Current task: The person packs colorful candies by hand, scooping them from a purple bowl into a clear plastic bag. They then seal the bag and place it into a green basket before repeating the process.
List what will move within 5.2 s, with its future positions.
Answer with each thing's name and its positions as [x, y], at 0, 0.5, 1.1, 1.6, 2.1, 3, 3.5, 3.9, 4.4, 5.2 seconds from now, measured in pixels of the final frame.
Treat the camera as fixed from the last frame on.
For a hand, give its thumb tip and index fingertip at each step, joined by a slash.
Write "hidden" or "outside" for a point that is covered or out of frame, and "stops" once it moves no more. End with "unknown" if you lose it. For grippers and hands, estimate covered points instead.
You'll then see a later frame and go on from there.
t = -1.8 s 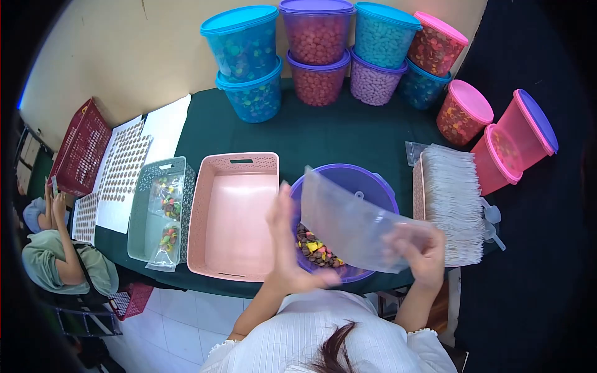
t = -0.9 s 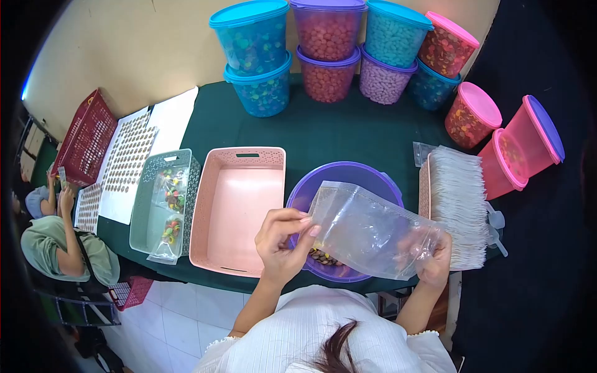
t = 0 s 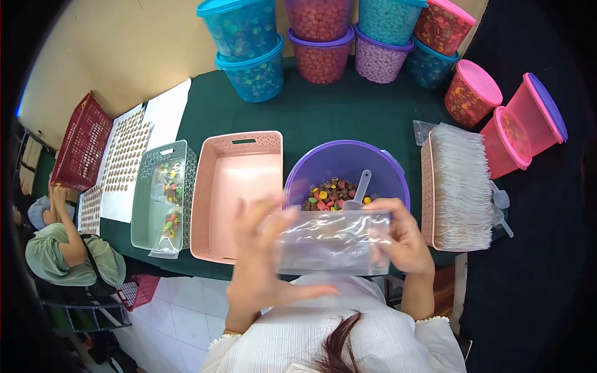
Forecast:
clear plastic zip bag: [331, 242] [290, 260] [299, 261] [297, 260] [216, 275] [340, 204] [263, 226] [302, 255] [290, 258] [337, 197]
translucent plastic scoop: [357, 196] [357, 196] [347, 191] [332, 218] [345, 195] [357, 184] [361, 180] [354, 202] [335, 220] [378, 158]
left hand: [329, 277]/[270, 209] [307, 298]/[281, 223] [302, 298]/[301, 234] [302, 295]/[299, 228] [231, 343]/[187, 257] [358, 223]/[329, 174] [259, 249]/[204, 176] [301, 290]/[297, 228] [290, 300]/[284, 224] [352, 219]/[319, 169]
right hand: [370, 234]/[366, 208] [348, 194]/[338, 173] [352, 187]/[356, 182] [349, 218]/[351, 214] [365, 184]/[369, 190] [382, 189]/[384, 179] [374, 189]/[374, 187] [353, 201]/[352, 198] [349, 210]/[353, 211] [399, 145]/[412, 149]

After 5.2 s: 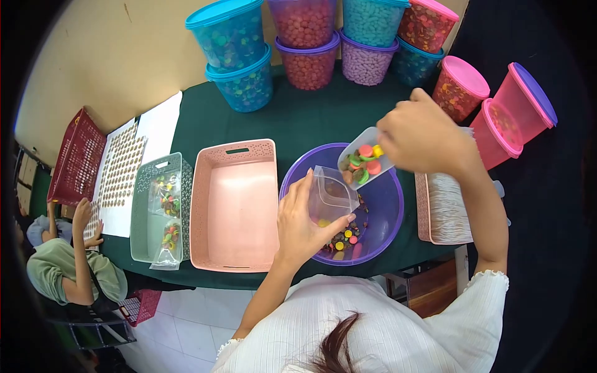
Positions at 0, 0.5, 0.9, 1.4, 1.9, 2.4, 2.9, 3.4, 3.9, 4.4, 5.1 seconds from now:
clear plastic zip bag: [331, 199] [305, 191] [307, 192] [302, 191] [288, 204] [322, 203] [257, 210] [292, 231] [278, 239] [284, 236] [308, 240]
translucent plastic scoop: [367, 157] [372, 144] [339, 198] [338, 225] [355, 208] [329, 166] [352, 204] [348, 216] [351, 221] [329, 225] [354, 147]
left hand: [348, 218]/[312, 173] [324, 201]/[287, 170] [319, 198]/[282, 170] [319, 203]/[281, 171] [292, 219]/[255, 177] [338, 217]/[298, 172] [199, 221]/[221, 168] [243, 216]/[282, 189] [216, 222]/[259, 198] [234, 213]/[278, 200] [267, 200]/[318, 202]
right hand: [388, 143]/[400, 146] [398, 139]/[399, 132] [347, 195]/[346, 189] [346, 216]/[350, 212] [363, 197]/[367, 195] [341, 147]/[352, 142] [368, 200]/[368, 192] [340, 198]/[332, 190] [349, 205]/[343, 200] [336, 216]/[342, 212] [366, 128]/[371, 135]

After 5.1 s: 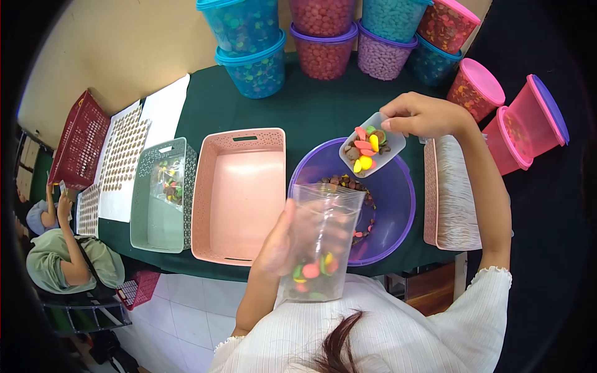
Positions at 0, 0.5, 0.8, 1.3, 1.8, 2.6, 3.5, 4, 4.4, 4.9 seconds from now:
clear plastic zip bag: [320, 242] [339, 249] [339, 243] [339, 244] [336, 246] [325, 229] [335, 247] [338, 246] [349, 242] [317, 247]
translucent plastic scoop: [373, 146] [361, 183] [363, 173] [359, 176] [366, 171] hidden [355, 209] stops
left hand: [279, 198]/[332, 202] [323, 193]/[362, 199] [320, 190]/[356, 204] [319, 191]/[357, 201] [314, 193]/[355, 201] [292, 196]/[314, 190] [334, 215]/[334, 212] [334, 215]/[331, 215] [321, 208]/[333, 203] [283, 219]/[298, 221]
right hand: [388, 128]/[392, 134] [373, 168]/[381, 168] [373, 152]/[380, 155] [371, 147]/[375, 149] [374, 151]/[385, 148] [361, 176]/[334, 186] [345, 216]/[342, 209] [355, 217]/[350, 209] [375, 206]/[359, 206] [353, 218]/[346, 206]

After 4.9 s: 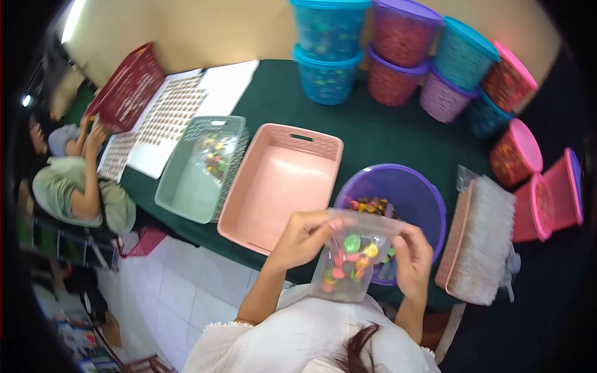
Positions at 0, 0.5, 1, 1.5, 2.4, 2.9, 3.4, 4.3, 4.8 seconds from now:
clear plastic zip bag: [353, 256] [201, 170] [208, 185] stops
clear plastic zip bag: hidden hidden hidden hidden [417, 248] [372, 238] [386, 222] [388, 230] [385, 241]
left hand: [336, 222]/[346, 227] [184, 187]/[187, 179] [321, 219]/[328, 213] [382, 245]/[385, 242] [364, 252]/[371, 239] [375, 280]/[370, 272] [355, 242]/[346, 229] [333, 216]/[337, 198] [330, 222]/[330, 230]
right hand: [395, 238]/[392, 225] [448, 244]/[445, 239] [524, 228]/[527, 224] [487, 248]/[490, 243] [445, 239]/[452, 225] [371, 278]/[395, 253] [415, 262]/[421, 250] [419, 257]/[423, 236] [432, 256]/[435, 237]

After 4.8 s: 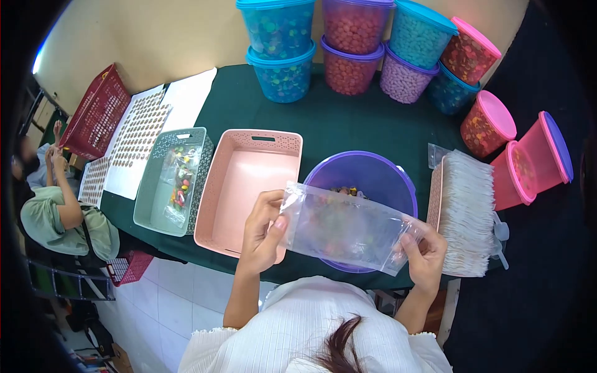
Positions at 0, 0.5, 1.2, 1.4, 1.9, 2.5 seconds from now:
clear plastic zip bag: [347, 228] [333, 247] [280, 263] [283, 266] [300, 266] [295, 264]
translucent plastic scoop: [368, 215] [368, 215] [368, 215] [349, 235] [347, 220] [329, 219]
left hand: [287, 217]/[290, 224] [338, 279]/[305, 207] [294, 302]/[285, 231] [296, 302]/[287, 232] [307, 302]/[305, 233] [303, 300]/[303, 232]
right hand: [402, 237]/[401, 218] [367, 236]/[357, 216] [365, 222]/[359, 211] [364, 238]/[364, 229] [353, 216]/[362, 210] [337, 210]/[344, 212]

